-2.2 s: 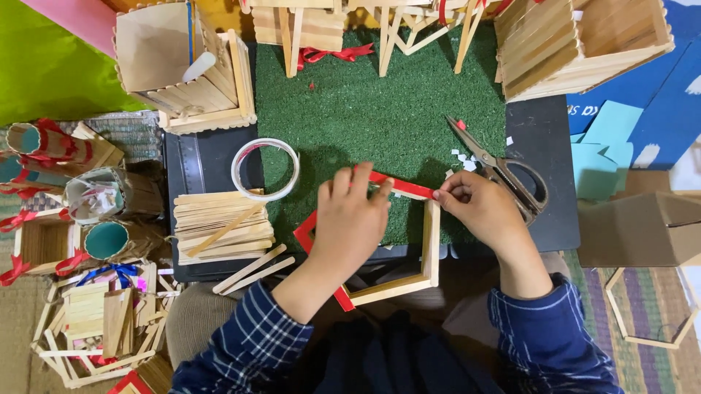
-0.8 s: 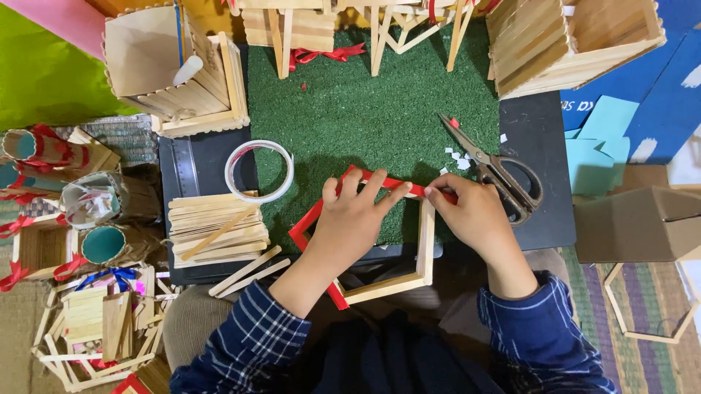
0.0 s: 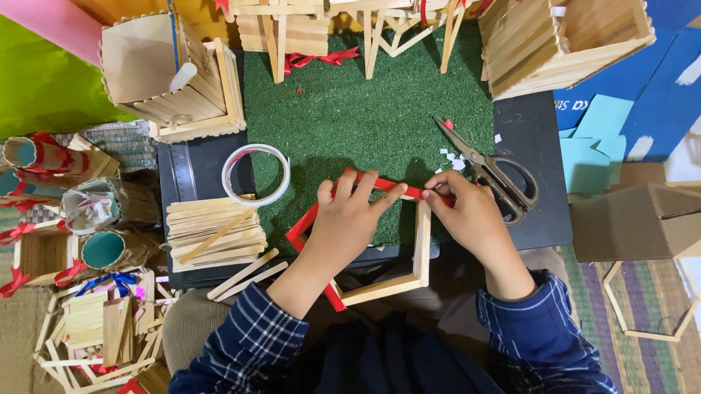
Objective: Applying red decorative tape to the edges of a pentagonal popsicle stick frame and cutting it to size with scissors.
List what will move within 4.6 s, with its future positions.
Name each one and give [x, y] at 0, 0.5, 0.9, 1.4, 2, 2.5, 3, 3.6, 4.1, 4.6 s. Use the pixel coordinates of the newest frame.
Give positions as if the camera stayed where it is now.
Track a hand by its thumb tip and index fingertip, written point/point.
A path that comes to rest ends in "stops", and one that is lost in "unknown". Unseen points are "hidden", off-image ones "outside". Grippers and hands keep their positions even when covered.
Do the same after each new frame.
pentagonal popsicle stick frame: [365, 238] [363, 236] [357, 211] [359, 166] [354, 144] [346, 139] stops
metal scissors: [485, 166] [485, 166] [485, 166] [485, 166] [485, 166] [481, 163] [481, 164] [502, 172] [507, 167] [494, 185]
left hand: [376, 201]/[398, 185] [322, 205]/[320, 179] [321, 205]/[291, 162] [330, 167]/[290, 111] [329, 177]/[288, 127] [354, 206]/[359, 191] [393, 240]/[391, 226] [381, 213]/[391, 202] [400, 211]/[402, 187] [395, 216]/[399, 193]
right hand: [431, 197]/[430, 189] [434, 199]/[431, 191] [433, 200]/[430, 189] [429, 203]/[430, 197] [421, 214]/[414, 201] [496, 190]/[513, 173] [486, 194]/[502, 180] [506, 204]/[518, 185] [474, 202]/[518, 173] [489, 209]/[507, 195]

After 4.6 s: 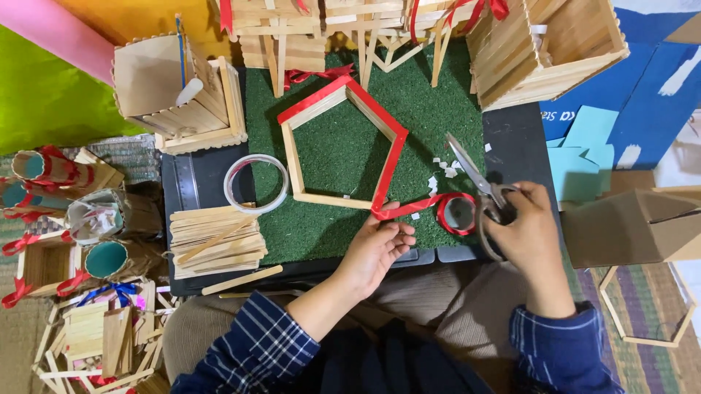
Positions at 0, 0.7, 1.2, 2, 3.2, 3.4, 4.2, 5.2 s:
metal scissors: [489, 194] [434, 206] [459, 212] [497, 218] [460, 239] [456, 238] stops
red tape roll: [458, 213] [423, 236] stops
left hand: [394, 225]/[397, 202] [370, 230]/[376, 221] [375, 228]/[382, 234] [375, 230]/[382, 226] stops
right hand: [484, 217]/[502, 203] [436, 234]/[451, 220] [452, 237]/[472, 218] [496, 247]/[510, 240] [469, 261]/[481, 263] [470, 263]/[477, 262] [458, 258]/[475, 259] [458, 257]/[481, 254]

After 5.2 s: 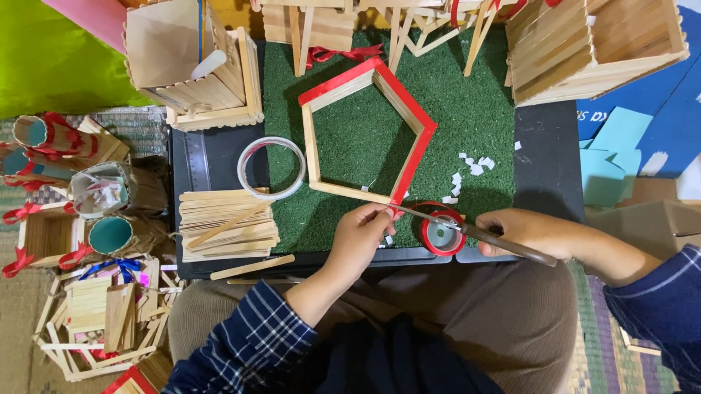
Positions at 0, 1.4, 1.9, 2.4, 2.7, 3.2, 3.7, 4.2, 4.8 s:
pentagonal popsicle stick frame: [364, 134] [364, 134] [379, 130] [380, 128] [380, 128] [380, 128] [380, 128] [378, 125] [370, 114]
metal scissors: [469, 230] [484, 221] [487, 236] [585, 249] [528, 199] [493, 173] stops
left hand: [387, 216]/[401, 215] [389, 222]/[401, 221] [396, 219]/[395, 215] [400, 213]/[398, 204] [414, 205]/[419, 174] [421, 206]/[440, 182] [423, 211]/[417, 189] [376, 193]/[382, 176] [369, 192]/[370, 176]
right hand: [475, 252]/[497, 251] [501, 251]/[500, 239] [500, 275]/[509, 245] [618, 292]/[577, 261] [523, 226]/[550, 214] [484, 196]/[521, 183] [488, 193]/[516, 183] [487, 194]/[513, 182] [489, 195]/[512, 180]

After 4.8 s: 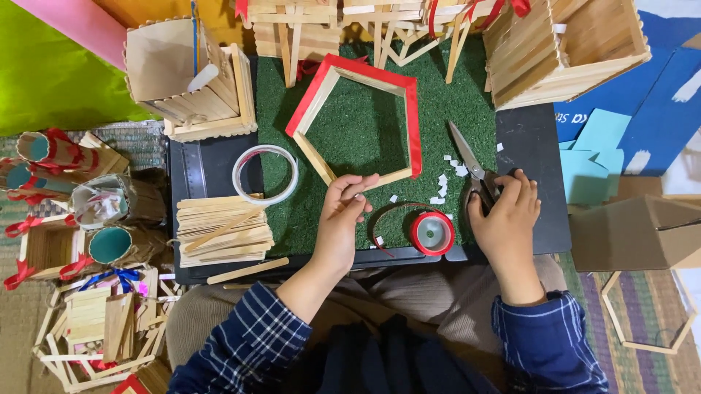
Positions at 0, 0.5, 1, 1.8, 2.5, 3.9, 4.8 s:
metal scissors: [479, 177] [480, 177] [480, 178] [525, 162] [450, 172] [401, 227] [403, 223]
white tape roll: [265, 174] [265, 174] [265, 174] [257, 166] [326, 168] [312, 168] [314, 169]
left hand: [361, 197]/[361, 182] [384, 215]/[393, 215] [338, 191]/[352, 181] [285, 185]/[275, 184] [350, 202]/[351, 190] [314, 204]/[323, 206] [326, 205]/[331, 207]
right hand: [476, 197]/[497, 182] [475, 196]/[498, 183] [476, 195]/[498, 183] [516, 180]/[530, 179] [426, 185]/[435, 162] [394, 300]/[404, 231] [390, 281]/[418, 232]

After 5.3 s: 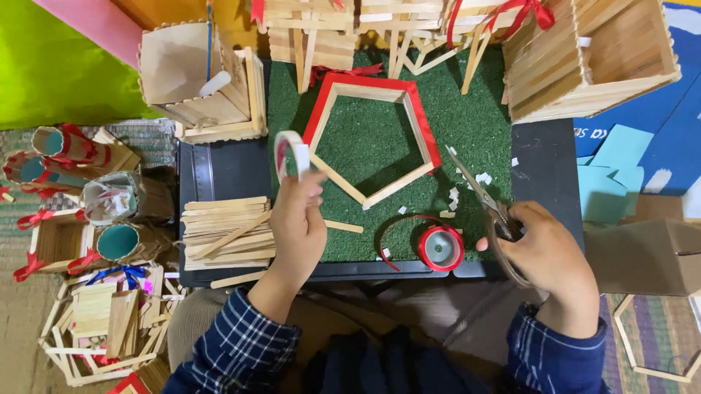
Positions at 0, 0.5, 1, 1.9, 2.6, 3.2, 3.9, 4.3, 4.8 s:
metal scissors: [494, 212] [478, 216] [473, 213] [474, 209] [475, 205] [523, 253] [466, 224] [436, 229] [421, 236]
white tape roll: [291, 160] [287, 159] [350, 140] [396, 90] [400, 81] [398, 92] [328, 178] [345, 186] [348, 190]
left hand: [314, 200]/[324, 174] [349, 188]/[376, 161] [427, 180]/[429, 156] [443, 157]/[423, 157] [439, 156]/[416, 159] [423, 169]/[431, 157] [335, 212]/[327, 182] [342, 217]/[346, 199] [340, 221]/[340, 202]
right hand: [479, 247]/[508, 226] [466, 244]/[495, 232] [463, 241]/[490, 224] [463, 246]/[493, 224] [468, 251]/[494, 213] [574, 309]/[518, 267] [452, 287]/[469, 236] [432, 299]/[439, 240] [416, 311]/[425, 243]

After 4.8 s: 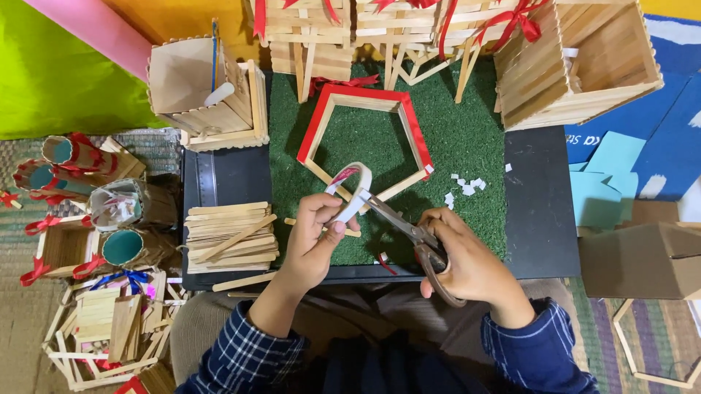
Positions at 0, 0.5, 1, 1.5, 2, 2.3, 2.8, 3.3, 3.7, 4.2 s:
metal scissors: [418, 238] [418, 238] [421, 234] [385, 218] [374, 203] [371, 198] [365, 195] [366, 193] [375, 198] [408, 181]
white tape roll: [348, 192] [350, 192] [334, 185] [242, 154] [257, 154] [258, 155] [263, 161] stops
left hand: [341, 221]/[341, 203] [343, 222]/[345, 205] [338, 216]/[354, 219] [286, 174]/[286, 153] [296, 173]/[304, 162] [294, 174]/[305, 156] [291, 176]/[309, 160] [293, 178]/[314, 174] stops
right hand: [415, 309]/[423, 245] [415, 306]/[429, 249] [412, 288]/[432, 249] [397, 253]/[407, 225] [386, 234]/[396, 206] [382, 223]/[393, 197] [378, 222]/[390, 196] [380, 218]/[391, 197] [379, 218]/[398, 208] [417, 210]/[415, 203]

